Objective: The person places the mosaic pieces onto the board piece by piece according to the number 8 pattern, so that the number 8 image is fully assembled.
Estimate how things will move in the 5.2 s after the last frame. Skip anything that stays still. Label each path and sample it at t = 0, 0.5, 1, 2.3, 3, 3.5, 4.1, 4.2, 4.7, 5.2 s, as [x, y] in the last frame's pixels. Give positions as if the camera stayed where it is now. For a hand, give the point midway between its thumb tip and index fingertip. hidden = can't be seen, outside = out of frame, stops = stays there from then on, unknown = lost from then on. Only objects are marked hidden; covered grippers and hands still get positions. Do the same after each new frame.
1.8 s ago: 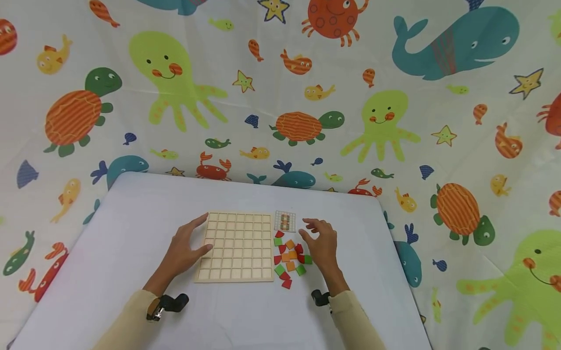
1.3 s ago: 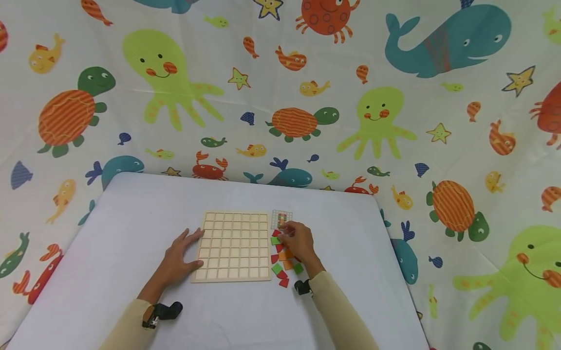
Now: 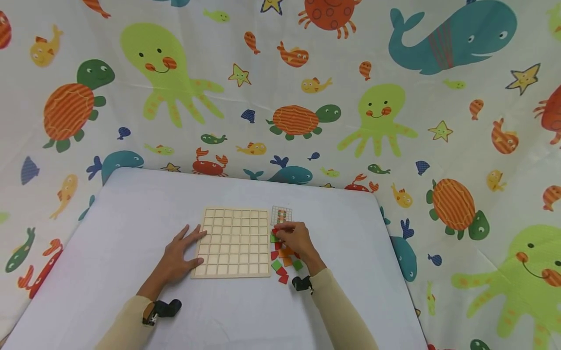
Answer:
red quarter-circle tile: [274, 230] [270, 226] [247, 222] [226, 222] stops
orange square tile: [286, 240] [286, 240] [286, 240] [286, 240] [286, 240] [286, 240] [286, 241] [286, 240] [281, 232] [252, 222]
right hand: [270, 231] [267, 226] [244, 220] [223, 221] [264, 224] [281, 236] [280, 241] [281, 241] [278, 232] [250, 222]

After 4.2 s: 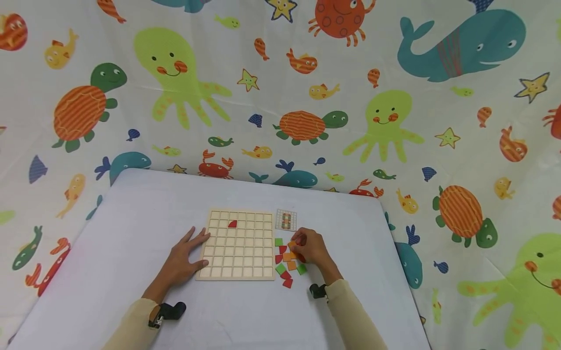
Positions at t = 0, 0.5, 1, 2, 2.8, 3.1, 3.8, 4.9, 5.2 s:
orange square tile: [291, 244] [287, 236] [258, 225] [241, 225] stops
red quarter-circle tile: [301, 249] [301, 249] [301, 249] [301, 249] [301, 249] [301, 249] [299, 248] [295, 245] [289, 237]
right hand: [286, 245] [283, 235] [256, 225] [238, 224] [266, 227] [288, 232] [294, 248] [291, 244] [284, 236]

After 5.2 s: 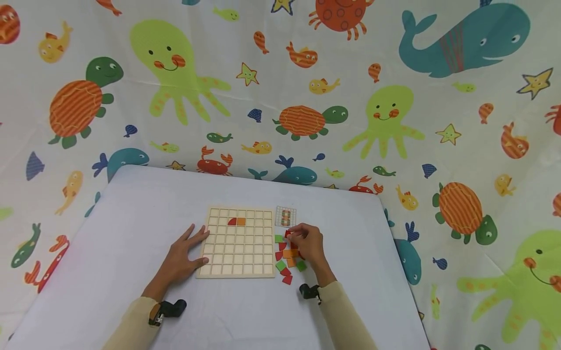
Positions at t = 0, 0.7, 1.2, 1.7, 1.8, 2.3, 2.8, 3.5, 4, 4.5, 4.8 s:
red quarter-circle tile: [288, 234] [257, 223] [249, 222] stops
green square tile: [279, 238] [279, 238] [279, 238] [279, 238] [279, 238] [279, 238] [279, 238] [279, 238] [278, 239] [273, 231] [261, 226]
right hand: [283, 233] [251, 222] [244, 221] [244, 223] [246, 223] [272, 221] [287, 227] [274, 238] [274, 239] [270, 229] [258, 226]

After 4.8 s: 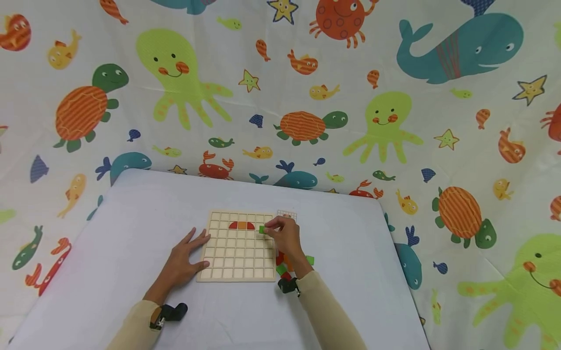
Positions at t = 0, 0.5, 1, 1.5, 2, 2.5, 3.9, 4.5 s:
green square tile: [262, 229] [245, 229] [233, 234] stops
green square tile: [310, 261] [310, 261] [310, 261] [310, 261] [310, 261] [310, 261] [311, 259] [299, 246]
right hand: [259, 229] [242, 228] [229, 232] [228, 232] [228, 234] [247, 238] [306, 261] [296, 246]

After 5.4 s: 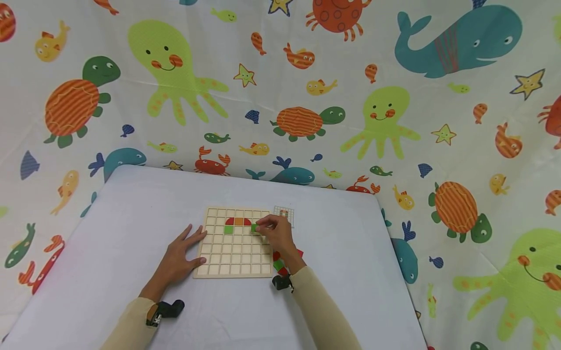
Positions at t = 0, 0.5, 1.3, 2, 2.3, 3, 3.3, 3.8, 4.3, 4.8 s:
red quarter-circle tile: [291, 245] [291, 245] [291, 245] [291, 245] [291, 244] [287, 236] [288, 235] [278, 231] [255, 232] [231, 236]
right hand: [251, 227] [243, 228] [259, 230] [285, 242] [284, 245] [280, 238] [279, 236] [273, 230] [251, 231] [226, 236]

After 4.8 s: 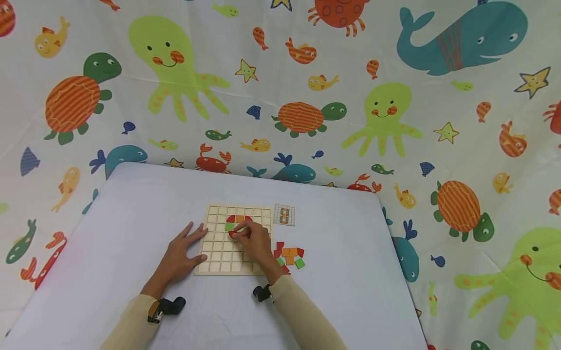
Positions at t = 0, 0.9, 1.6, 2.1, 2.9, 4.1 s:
orange square tile: [286, 252] [286, 252] [286, 252] [286, 252] [285, 248] [238, 237]
right hand: [227, 234] [224, 235] [266, 231] [283, 245] [279, 248] [233, 235]

